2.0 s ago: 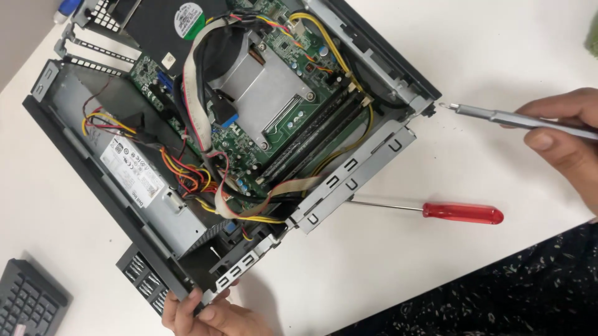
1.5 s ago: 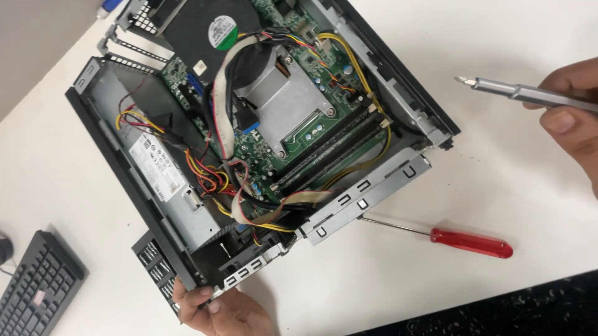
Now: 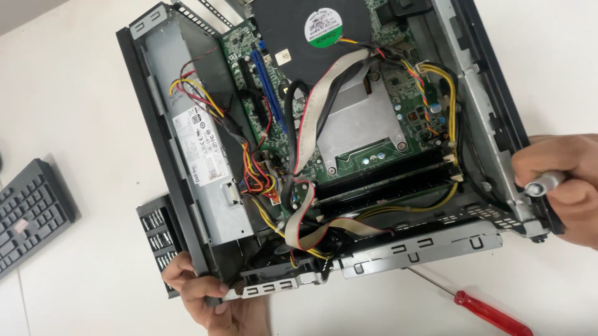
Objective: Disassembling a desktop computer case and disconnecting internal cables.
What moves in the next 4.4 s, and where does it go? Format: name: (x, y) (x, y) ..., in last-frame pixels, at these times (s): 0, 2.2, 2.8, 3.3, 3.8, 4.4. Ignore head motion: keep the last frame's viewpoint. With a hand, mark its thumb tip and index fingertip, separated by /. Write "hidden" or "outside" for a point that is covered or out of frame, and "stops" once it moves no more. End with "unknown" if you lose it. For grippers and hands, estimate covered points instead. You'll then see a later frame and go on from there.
open desktop computer case: (327, 135) (296, 108) (299, 117) (320, 132) (302, 128) (301, 143)
silver precision screwdriver: (544, 183) hidden (584, 196) (591, 225) (571, 197) (523, 126)
red-handled screwdriver: (467, 301) (467, 301) (467, 301) (557, 207) (573, 182) outside
left hand: (221, 281)/(221, 291) (219, 280)/(204, 284) (227, 293)/(219, 284) (240, 303)/(236, 282) (235, 305)/(233, 281) (227, 309)/(234, 284)
right hand: (514, 177)/(512, 183) outside (567, 215)/(581, 226) (588, 221)/(597, 220) unknown

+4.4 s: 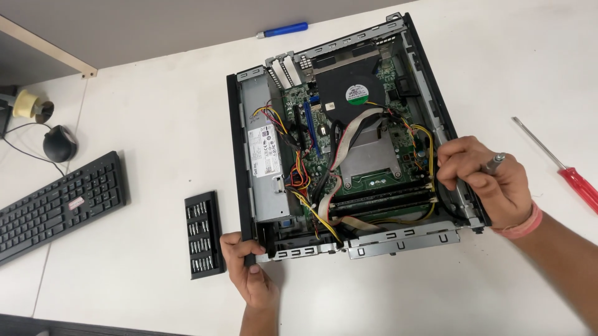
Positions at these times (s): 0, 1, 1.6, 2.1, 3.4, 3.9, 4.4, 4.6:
open desktop computer case: (348, 149) (382, 189) (374, 203) (376, 205) (374, 201) (368, 190) (365, 185) (362, 188)
silver precision screwdriver: (491, 164) (533, 300) (478, 291) (448, 185) (343, 119) (349, 112) (376, 97) (380, 93)
grey ribbon and black cable bundle: (341, 149) (341, 149) (341, 149) (341, 149) (327, 168) (332, 163) (356, 169) (356, 169)
left hand: (255, 264)/(260, 251) (240, 270)/(256, 251) (214, 244)/(231, 222) (213, 245)/(236, 222) (214, 240)/(238, 220) (206, 239)/(232, 220) (209, 231)/(237, 220) (206, 229)/(235, 221)
right hand: (475, 178)/(453, 183) (490, 284)/(495, 294) (457, 284)/(455, 281) (435, 201)/(446, 185) (350, 124)/(342, 111) (356, 118)/(352, 112) (371, 102)/(366, 96) (376, 95)/(369, 88)

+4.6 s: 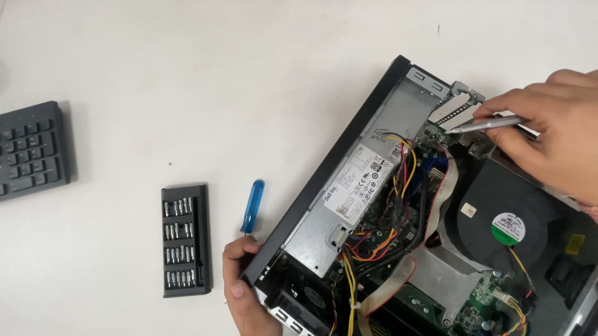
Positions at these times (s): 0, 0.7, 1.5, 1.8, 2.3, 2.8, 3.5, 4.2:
silver precision screwdriver: (500, 122) (561, 77) (516, 109) (520, 123) (552, 132) (581, 98) (567, 101) (545, 94)
grey ribbon and black cable bundle: (433, 210) (408, 199) (366, 273) hidden hidden hidden hidden hidden
left hand: (236, 275)/(259, 246) (390, 266)/(388, 241) (425, 163)/(431, 142) (435, 154)/(428, 145) (432, 169)/(416, 165) (428, 181)/(418, 170) (425, 183)/(417, 172) (439, 176)/(432, 168)
right hand: (491, 124)/(483, 111) (541, 88)/(539, 68) (501, 120)/(501, 109) (500, 135)/(495, 126) (522, 142)/(518, 154) (576, 120)/(557, 116) (568, 117)/(567, 103) (538, 98)/(523, 81)

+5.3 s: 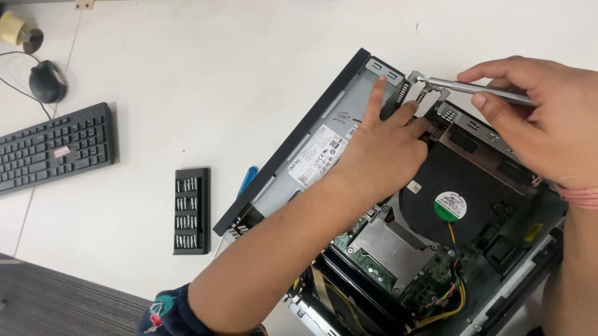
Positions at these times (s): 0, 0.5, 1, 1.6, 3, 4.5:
silver precision screwdriver: (481, 91) (483, 94) (483, 95) (479, 97) (498, 124) (538, 96)
grey ribbon and black cable bundle: hidden hidden hidden (320, 233) (328, 184) (349, 176)
left hand: (410, 154)/(402, 157) (404, 157)/(398, 159) (405, 147)/(406, 148) (375, 147)/(417, 133) (403, 123)/(418, 114) (403, 126)/(406, 125)
right hand: (476, 93)/(469, 74) (478, 97)/(469, 78) (477, 100)/(469, 83) (475, 100)/(469, 82) (483, 132)/(492, 107) (519, 107)/(539, 84)

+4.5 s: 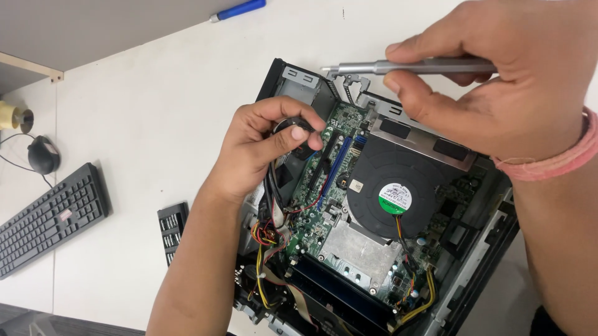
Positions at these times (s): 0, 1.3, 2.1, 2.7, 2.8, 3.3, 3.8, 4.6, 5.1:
silver precision screwdriver: (411, 67) (424, 56) (425, 60) (422, 63) (419, 60) (410, 67) (411, 68) (406, 70) (399, 69)
grey ribbon and black cable bundle: (274, 191) (300, 210) hidden hidden hidden hidden hidden hidden hidden
left hand: (311, 130)/(319, 127) (355, 146)/(354, 145) (352, 145)/(362, 139) (350, 145)/(359, 137) (354, 147)/(359, 139) (348, 138)/(359, 128) (349, 138)/(355, 135) (352, 138)/(355, 140) (354, 129)/(354, 136)
right hand: (400, 83)/(406, 56) (409, 66)/(419, 43) (411, 75)/(418, 51) (406, 75)/(415, 47) (405, 76)/(414, 47) (402, 75)/(408, 52) (400, 73)/(407, 52) (389, 70)/(399, 50) (386, 71)/(393, 51)

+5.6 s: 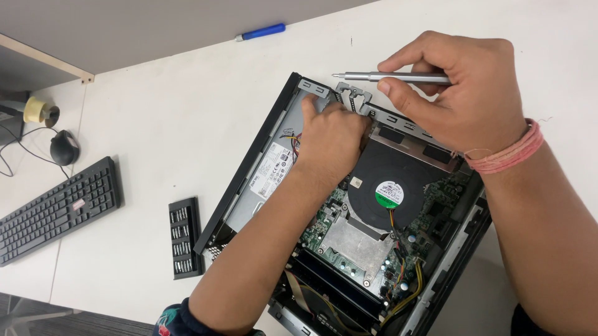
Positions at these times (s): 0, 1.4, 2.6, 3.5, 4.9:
left hand: (358, 132)/(362, 136) (354, 141)/(360, 149) (354, 134)/(359, 141) stops

